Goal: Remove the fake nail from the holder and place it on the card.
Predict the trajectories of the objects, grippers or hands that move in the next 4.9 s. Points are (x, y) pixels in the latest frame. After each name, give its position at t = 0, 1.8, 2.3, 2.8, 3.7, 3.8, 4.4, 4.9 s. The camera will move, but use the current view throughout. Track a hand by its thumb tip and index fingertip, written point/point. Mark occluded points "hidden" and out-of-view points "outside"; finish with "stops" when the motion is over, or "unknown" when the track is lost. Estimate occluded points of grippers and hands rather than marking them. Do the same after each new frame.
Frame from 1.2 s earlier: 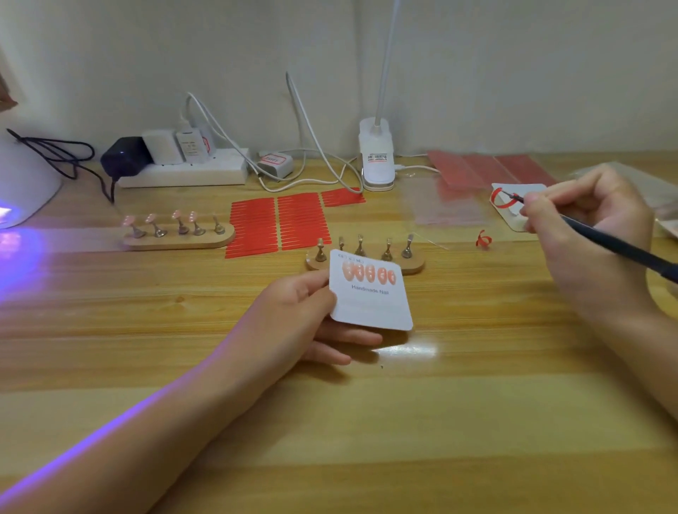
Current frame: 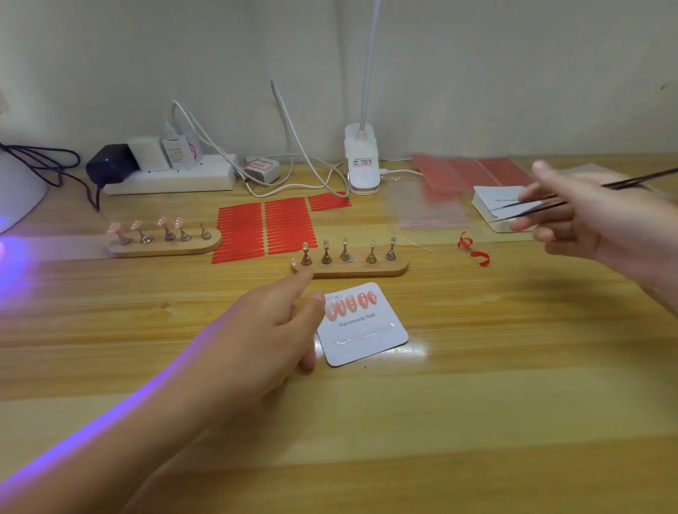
black tweezers: (593, 191) outside outside outside (418, 292) (414, 296) (416, 295) (420, 290)
empty wooden nail holder: (349, 264) (574, 262) (638, 305) (647, 301) (603, 274) stops
wooden holder with pink nails: (164, 243) (164, 243) (164, 243) (164, 243) (164, 243) (164, 243) (165, 242) (185, 223)
pink fake nail: (179, 223) (179, 223) (179, 223) (179, 223) (179, 223) (179, 223) (181, 224) (198, 206)
pink fake nail: (163, 220) (163, 220) (163, 220) (163, 220) (163, 220) (164, 219) (171, 211) (177, 203)
left hand: (321, 289)/(327, 250) (326, 324)/(342, 300) (325, 325)/(342, 303) (325, 327)/(343, 303) (304, 295)/(314, 246) (252, 252)/(253, 195) (155, 254)/(183, 207) (182, 230)/(200, 208)
right hand: (528, 154)/(513, 194) (610, 293)/(646, 252) (663, 339)/outside (624, 302)/outside (369, 248)/(387, 258) (364, 253)/(384, 263) (362, 253)/(381, 264) (363, 248)/(380, 264)

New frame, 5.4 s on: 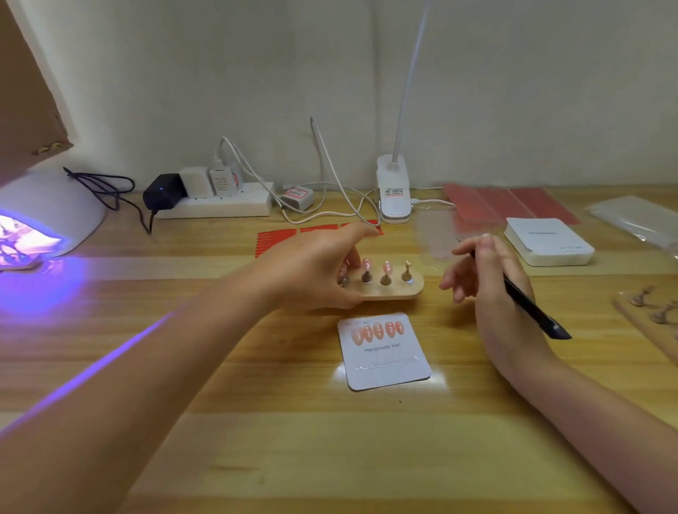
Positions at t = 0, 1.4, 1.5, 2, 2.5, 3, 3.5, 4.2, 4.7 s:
black tweezers: (516, 294) (509, 286) (504, 295) (481, 311) (479, 306) (481, 300) (471, 306) (480, 261) (484, 255)
left hand: (365, 295)/(390, 226) (410, 279)/(399, 263) (413, 280)/(398, 273) (408, 280)/(402, 278) (408, 281)/(402, 277) (408, 282)/(402, 276) (408, 280)/(399, 277) (407, 281)/(397, 279) (404, 283)/(394, 281)
right hand: (479, 233)/(453, 253) (435, 263)/(452, 257) (427, 274)/(443, 268) (418, 288)/(429, 285) (418, 284)/(429, 283) (417, 279)/(426, 280) (407, 280)/(419, 279) (413, 253)/(430, 264) (416, 248)/(431, 259)

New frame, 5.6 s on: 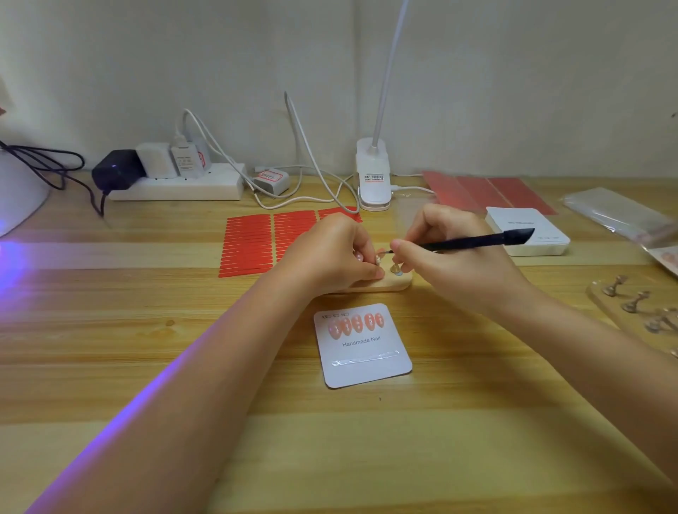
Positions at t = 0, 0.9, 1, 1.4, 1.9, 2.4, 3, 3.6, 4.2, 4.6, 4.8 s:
black tweezers: (459, 244) (509, 229) (499, 247) (508, 330) (499, 370) (490, 406) (501, 405) (499, 339) (491, 327) (484, 343) (485, 347)
pink fake nail: (380, 253) (411, 221) (398, 228) (389, 293) (383, 322) (378, 349) (377, 352) (372, 358) stops
left hand: (386, 273)/(374, 271) (386, 271)/(373, 270) (383, 270)/(372, 269) (384, 257)/(385, 218) (384, 373)/(374, 302) (379, 371)/(370, 307) (377, 367)/(370, 307) (374, 367)/(373, 294) (365, 370)/(380, 288) stops
right hand: (389, 241)/(405, 251) (432, 207)/(442, 222) (415, 221)/(431, 237) (407, 296)/(428, 304) unknown

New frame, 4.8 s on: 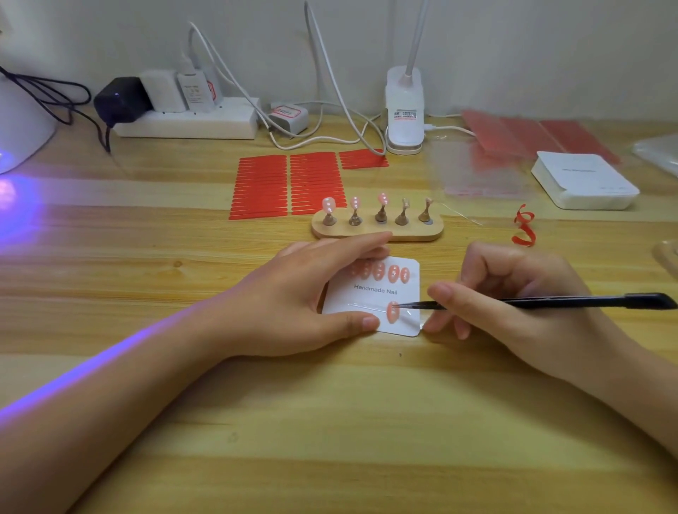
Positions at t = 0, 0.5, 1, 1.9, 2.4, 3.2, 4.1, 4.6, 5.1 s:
black tweezers: (537, 303) (539, 304) (535, 320) (564, 277) (595, 226) (497, 217) (480, 239) (478, 235) (484, 214)
left hand: (384, 324)/(410, 237) (385, 325)/(409, 234) (384, 324)/(407, 234) (392, 324)/(410, 233) (379, 238)/(380, 206) (393, 212)/(386, 207) (391, 212)/(387, 208) (394, 213)/(384, 214) (393, 215)/(386, 215)
right hand: (425, 290)/(464, 313) (440, 281)/(466, 311) (426, 293)/(458, 321) (462, 235)/(498, 262) (572, 152)/(489, 214) (413, 191)/(438, 186) (405, 214)/(420, 215) (399, 213)/(412, 212) (401, 201)/(417, 200)

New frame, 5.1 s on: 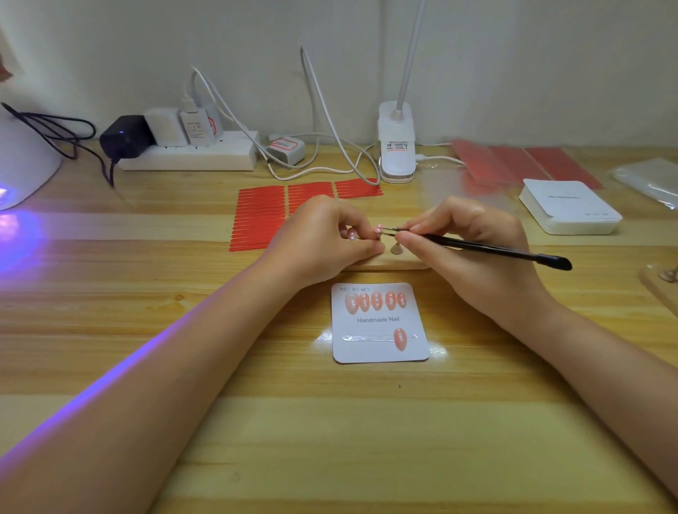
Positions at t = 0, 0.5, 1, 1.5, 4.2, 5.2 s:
black tweezers: (475, 247) (479, 236) (471, 244) (476, 232) (528, 326) (469, 288)
pink fake nail: (400, 338) (400, 338) (400, 338) (400, 338) (400, 338) (377, 343)
pink fake nail: (379, 229) (380, 227) (380, 227) (383, 221) (381, 342) (362, 335)
left hand: (389, 245)/(381, 245) (388, 245)/(380, 247) (390, 243)/(380, 247) (389, 243)/(379, 246) (378, 353)/(386, 278) (353, 334)/(380, 263)
right hand: (395, 234)/(411, 235) (399, 223)/(414, 226) (391, 225)/(403, 230) (398, 216)/(409, 227) (419, 345)/(454, 340) (392, 315)/(397, 309)

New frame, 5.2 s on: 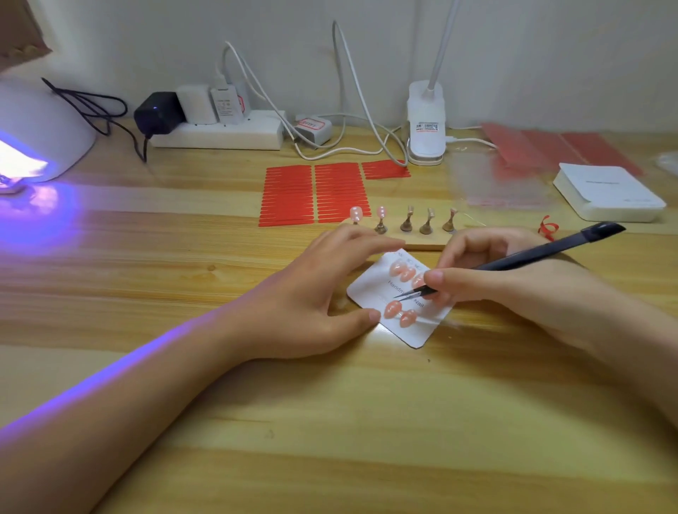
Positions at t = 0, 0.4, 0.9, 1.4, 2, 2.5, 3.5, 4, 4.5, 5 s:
white nail display card: (403, 298) (415, 298) stops
black tweezers: (511, 262) (523, 252) (508, 253) (498, 253) (501, 253) (502, 254) (555, 267) (572, 295) (564, 304) (568, 320)
pink fake nail: (408, 318) (405, 317) (407, 318) (407, 318) (407, 318) (407, 318) (419, 315) (442, 313) stops
pink fake nail: (393, 309) (393, 306) (395, 305) (394, 307) (399, 308) (400, 308) (406, 308) (425, 312) stops
left hand: (384, 308)/(413, 239) (366, 284)/(394, 256) (377, 292)/(406, 251) (378, 291)/(409, 252) (375, 291)/(399, 258) (374, 290)/(401, 257) (381, 304)/(387, 285) (418, 324)/(386, 317) (418, 319)/(384, 310) (419, 320)/(385, 312)
right hand: (429, 286)/(432, 283) (443, 282)/(457, 281) (437, 290)/(452, 285) (419, 289)/(438, 276) (437, 289)/(446, 266) (436, 289)/(447, 268) (455, 265)/(466, 263) (467, 303)/(504, 304) (465, 312)/(484, 315) (451, 327)/(479, 324)

